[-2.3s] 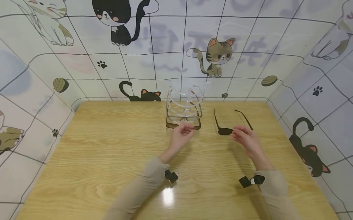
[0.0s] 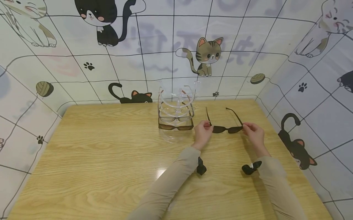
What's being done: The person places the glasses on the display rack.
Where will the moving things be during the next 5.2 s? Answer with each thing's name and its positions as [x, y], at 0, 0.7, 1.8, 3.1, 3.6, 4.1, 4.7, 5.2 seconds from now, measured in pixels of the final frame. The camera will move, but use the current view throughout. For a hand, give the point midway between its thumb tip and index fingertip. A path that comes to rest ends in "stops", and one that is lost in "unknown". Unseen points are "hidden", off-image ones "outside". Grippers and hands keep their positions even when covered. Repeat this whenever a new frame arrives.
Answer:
black sunglasses: [227, 129] [229, 130] [237, 125] [238, 113] [223, 105] [208, 99] [193, 96] [185, 95]
left hand: [214, 124] [217, 124] [222, 118] [219, 104] [204, 97] [188, 91] [173, 88] [165, 88]
right hand: [245, 125] [249, 127] [260, 122] [266, 107] [251, 98] [235, 92] [220, 88] [211, 87]

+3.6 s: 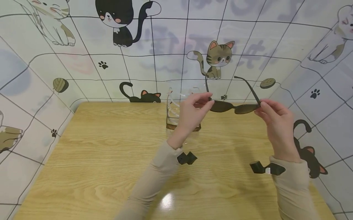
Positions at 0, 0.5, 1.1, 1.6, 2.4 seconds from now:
black sunglasses: [234, 107] [219, 101] [204, 97] [196, 96] [191, 98]
left hand: [215, 99] [199, 92] [184, 89] [176, 89] [173, 92]
right hand: [262, 102] [246, 95] [230, 90] [221, 89] [215, 93]

